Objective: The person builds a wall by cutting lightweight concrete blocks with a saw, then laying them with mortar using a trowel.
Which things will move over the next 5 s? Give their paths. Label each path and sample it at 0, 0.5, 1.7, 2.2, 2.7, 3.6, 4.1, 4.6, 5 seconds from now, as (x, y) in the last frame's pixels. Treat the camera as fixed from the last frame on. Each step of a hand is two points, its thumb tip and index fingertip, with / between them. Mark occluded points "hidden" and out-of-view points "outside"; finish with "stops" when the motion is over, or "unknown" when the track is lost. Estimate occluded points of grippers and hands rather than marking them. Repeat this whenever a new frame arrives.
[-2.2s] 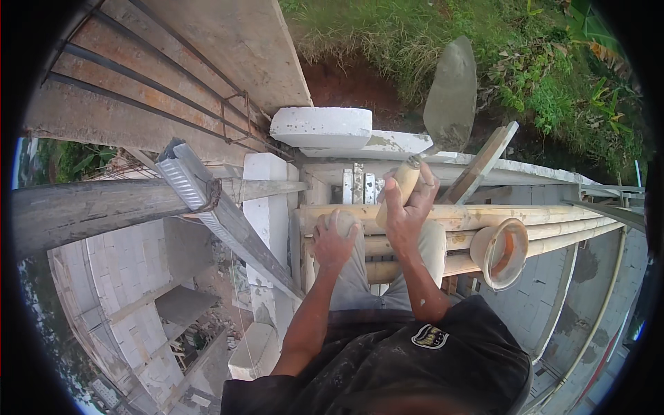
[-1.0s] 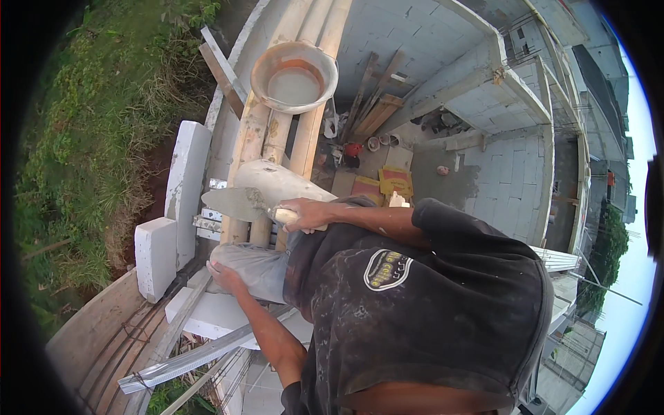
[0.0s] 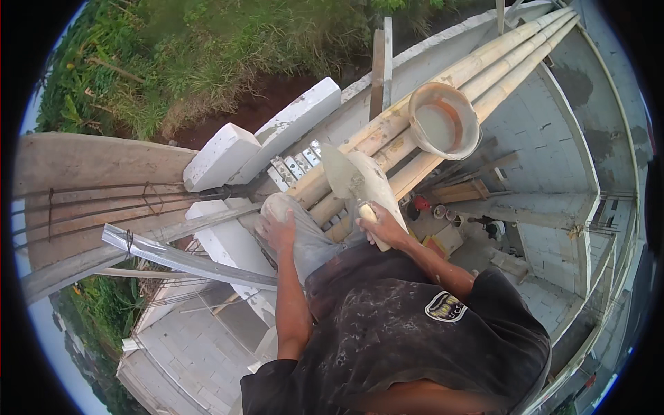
steel trowel with wooden handle: (354, 193) (313, 133) (265, 85) (226, 186) (206, 195) (300, 123) (278, 109) (267, 123) (287, 141)
left hand: (289, 211)/(263, 206) (284, 199)/(267, 207) (283, 201)/(272, 207) (290, 209)/(269, 210) (296, 207)/(277, 211) (260, 186)/(236, 178) (228, 169)/(207, 158) (226, 167)/(206, 157) (219, 173)/(204, 157)
right hand: (357, 221)/(358, 210) (318, 149)/(329, 138) (265, 135)/(273, 116) (236, 205)/(244, 190) (211, 207)/(222, 198) (295, 156)/(303, 148) (272, 132)/(279, 132) (262, 144)/(269, 144) (298, 165)/(308, 151)

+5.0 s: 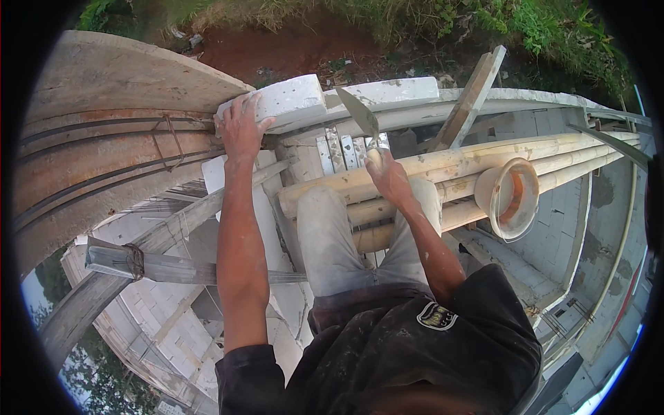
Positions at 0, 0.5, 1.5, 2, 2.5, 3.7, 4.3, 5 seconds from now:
steel trowel with wooden handle: (367, 127) (334, 27) (266, 72) (361, 22) (255, 62) (349, 102) (371, 141) (346, 141)
left hand: (267, 121)/(256, 93) (277, 124)/(251, 99) (281, 120)/(254, 97) (271, 120)/(249, 96) (267, 123)/(247, 99) (267, 118)/(246, 95) (336, 222)/(315, 200) (328, 191)/(317, 179)
right hand: (369, 162)/(382, 150) (347, 37)/(353, 22) (277, 63)/(281, 64) (360, 38)/(373, 30) (267, 59)/(267, 60) (357, 145)/(364, 125) (378, 172)/(377, 176) (353, 144)/(354, 156)

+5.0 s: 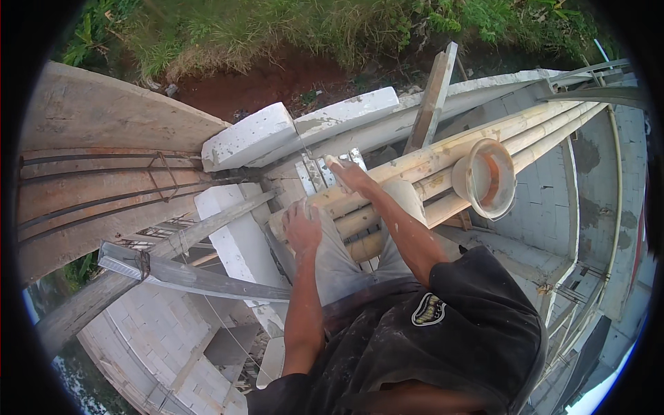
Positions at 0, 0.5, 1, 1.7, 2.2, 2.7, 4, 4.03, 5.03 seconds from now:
steel trowel with wooden handle: (324, 160) (393, 121) (426, 110) (353, 138) (384, 130) (347, 135) (418, 108) (417, 105) (487, 199)
left hand: (315, 208)/(303, 199) (313, 206)/(304, 200) (312, 207)/(303, 201) (313, 208)/(305, 201) (312, 208)/(304, 201) (313, 209)/(305, 201) (309, 209)/(301, 203) (309, 209)/(301, 203) (317, 247)/(307, 229)
right hand: (330, 162)/(333, 172) (399, 150)/(408, 135) (422, 134)/(432, 125) (373, 159)/(376, 141) (404, 158)/(403, 138) (358, 171)/(351, 149) (408, 128)/(415, 127) (415, 127)/(420, 126) (489, 220)/(498, 206)

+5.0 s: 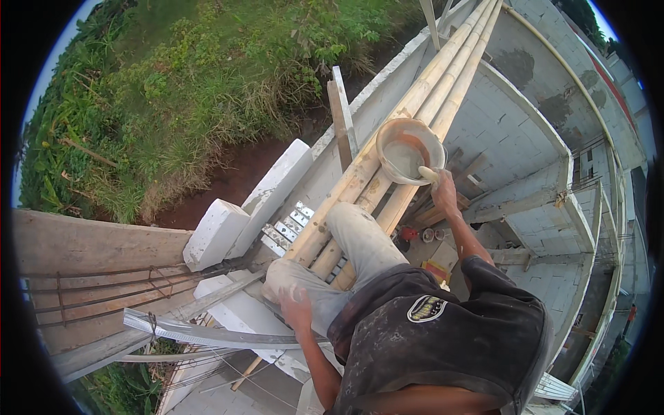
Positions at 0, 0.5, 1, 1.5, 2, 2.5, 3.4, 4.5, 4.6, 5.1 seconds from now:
left hand: (300, 293)/(286, 283) (293, 272)/(270, 270) (291, 263)/(267, 251) (259, 286)/(271, 260) (272, 264)/(248, 267) (182, 285)/(161, 244) (341, 269)/(327, 264) (132, 268)/(120, 259) (135, 266)/(122, 258) (133, 254)/(120, 248)
right hand: (434, 184)/(433, 167) (384, 259)/(383, 238) (367, 246)/(373, 223) (367, 243)/(371, 221) (371, 239)/(375, 218) (370, 237)/(374, 216) (369, 242)/(373, 220) (365, 243)/(371, 224) (364, 243)/(370, 223) (372, 230)/(373, 211)

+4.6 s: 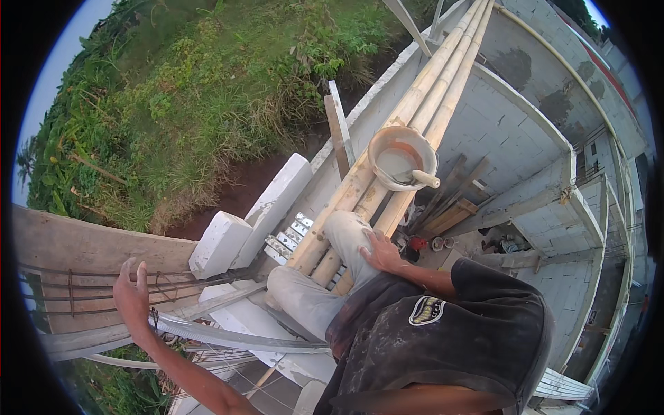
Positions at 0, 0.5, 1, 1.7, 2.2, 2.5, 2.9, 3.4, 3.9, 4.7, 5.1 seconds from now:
left hand: (141, 266)/(130, 258) (140, 255)/(128, 250) (153, 270)/(147, 272) (179, 283)/(168, 266) (319, 350)/(300, 328) (264, 350)/(265, 337) (349, 151)/(348, 194) (358, 249)/(356, 222) (444, 247)/(431, 221) (589, 360)/(584, 340) (565, 339)/(556, 313)
right hand: (361, 249)/(367, 230) (368, 235)/(369, 218) (354, 199)/(354, 170) (507, 359)/(513, 346) (568, 354)/(552, 345) unknown

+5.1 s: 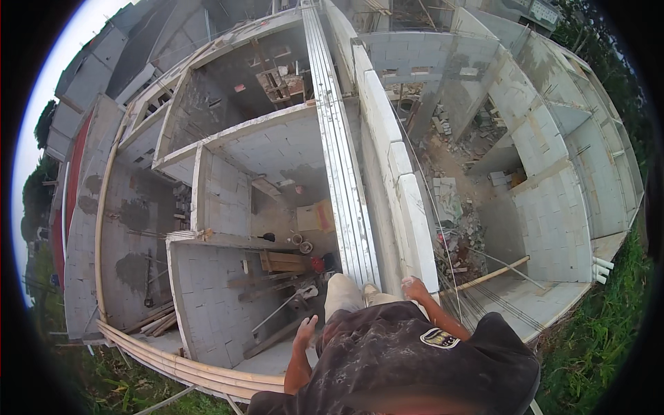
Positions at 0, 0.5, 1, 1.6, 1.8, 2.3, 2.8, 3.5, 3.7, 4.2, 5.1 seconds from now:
left hand: (316, 316)/(308, 319) (295, 228)/(305, 241) (261, 86)/(263, 96) (204, 65)/(205, 78) (222, 76)/(224, 90) (230, 40)/(229, 50) (242, 39)/(240, 51) (262, 32)/(256, 40) (262, 9)/(256, 16) (271, 9)/(265, 16) outside
right hand: (402, 286)/(404, 281) (368, 171)/(369, 167) (379, 157)/(381, 158) (352, 107)/(355, 108) (352, 77)/(355, 80) (348, 74)/(352, 78) (349, 44)/(352, 46) (339, 24)/(344, 25) (340, 27)/(345, 30) (330, 1)/(333, 2) outside

